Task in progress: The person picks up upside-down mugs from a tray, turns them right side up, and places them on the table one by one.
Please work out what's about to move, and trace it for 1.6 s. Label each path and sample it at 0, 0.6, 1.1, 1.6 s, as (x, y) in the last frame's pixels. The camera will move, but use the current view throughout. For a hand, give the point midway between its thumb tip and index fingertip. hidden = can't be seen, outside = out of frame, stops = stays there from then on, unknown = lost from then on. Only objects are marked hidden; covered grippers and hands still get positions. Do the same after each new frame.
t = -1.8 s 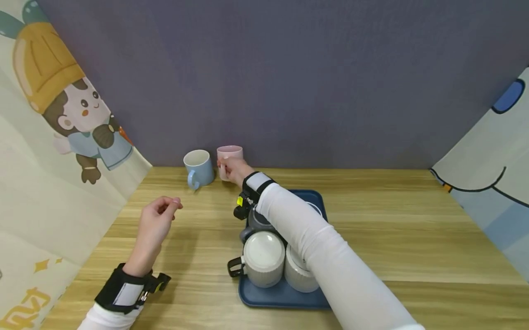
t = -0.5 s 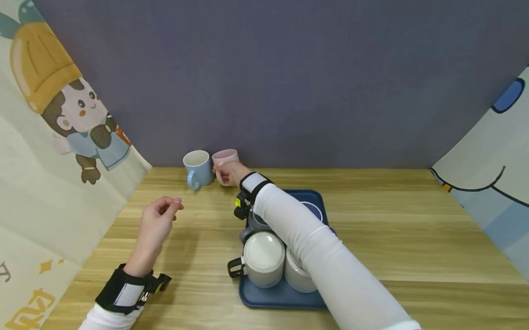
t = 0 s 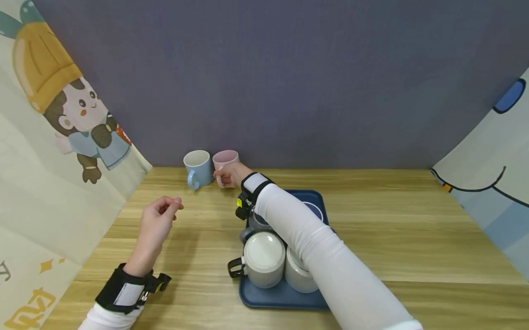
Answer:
left hand: (180, 203) (173, 205) (182, 197) (192, 190)

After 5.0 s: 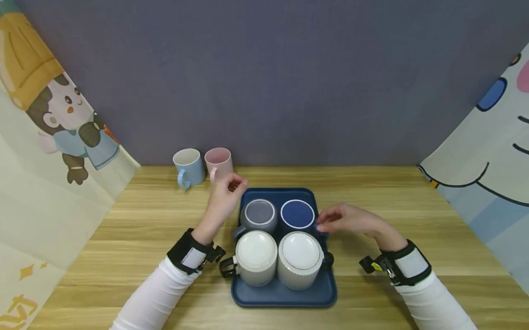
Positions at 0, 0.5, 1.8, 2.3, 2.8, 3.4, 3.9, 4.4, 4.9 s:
dark blue mug: (298, 218) (298, 218) (298, 214) (303, 203) (299, 192) (291, 166) (286, 157) (283, 148) (282, 141)
left hand: (248, 183) (253, 190) (251, 189) (249, 186) (245, 181) (246, 178) (250, 176) (258, 174) (270, 169)
right hand: (322, 229) (320, 234) (320, 227) (325, 212) (324, 198) (318, 174) (311, 165) (310, 158) (307, 150)

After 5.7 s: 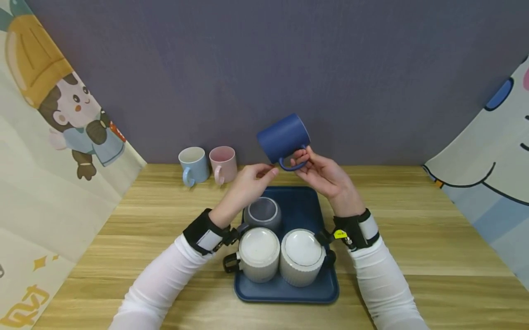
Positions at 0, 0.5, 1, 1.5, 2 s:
dark blue mug: (283, 138) (281, 135) (282, 126) stops
left hand: (279, 170) (278, 165) (284, 151) (278, 150) (275, 148)
right hand: (307, 149) (305, 147) (304, 137) (297, 140) (295, 141)

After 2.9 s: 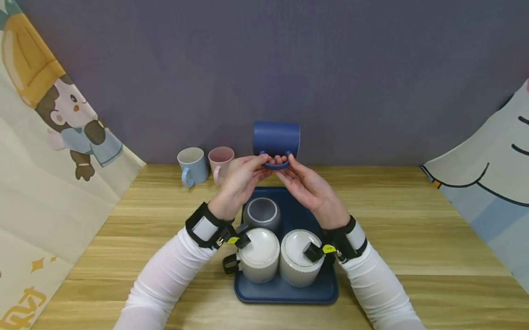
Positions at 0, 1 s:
right hand: (289, 156) (283, 165)

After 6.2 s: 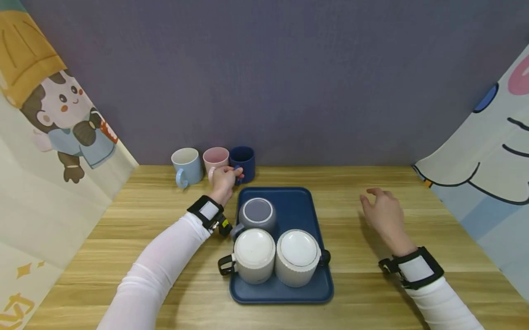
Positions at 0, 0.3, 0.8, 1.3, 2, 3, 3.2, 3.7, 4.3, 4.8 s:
left hand: (240, 169) (241, 170) (244, 170) (244, 173) (235, 176) (238, 194) (241, 201) (244, 215) (247, 225) (248, 228)
right hand: (370, 194) (377, 194) (386, 196) (385, 204) (381, 201) (365, 187) (362, 186) (356, 187) (350, 187) (345, 187)

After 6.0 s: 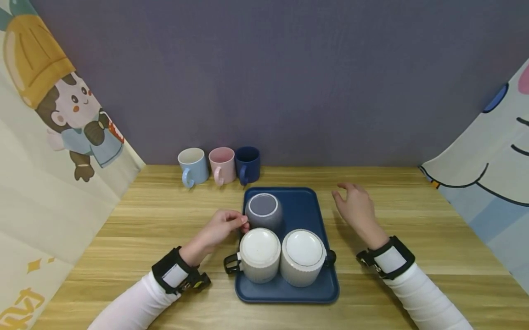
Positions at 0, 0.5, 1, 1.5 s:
gray mug: (264, 212) (264, 192) (264, 178) (267, 166)
left hand: (249, 224) (248, 200) (248, 187) (249, 177)
right hand: (341, 189) (335, 185) (337, 182) (336, 178)

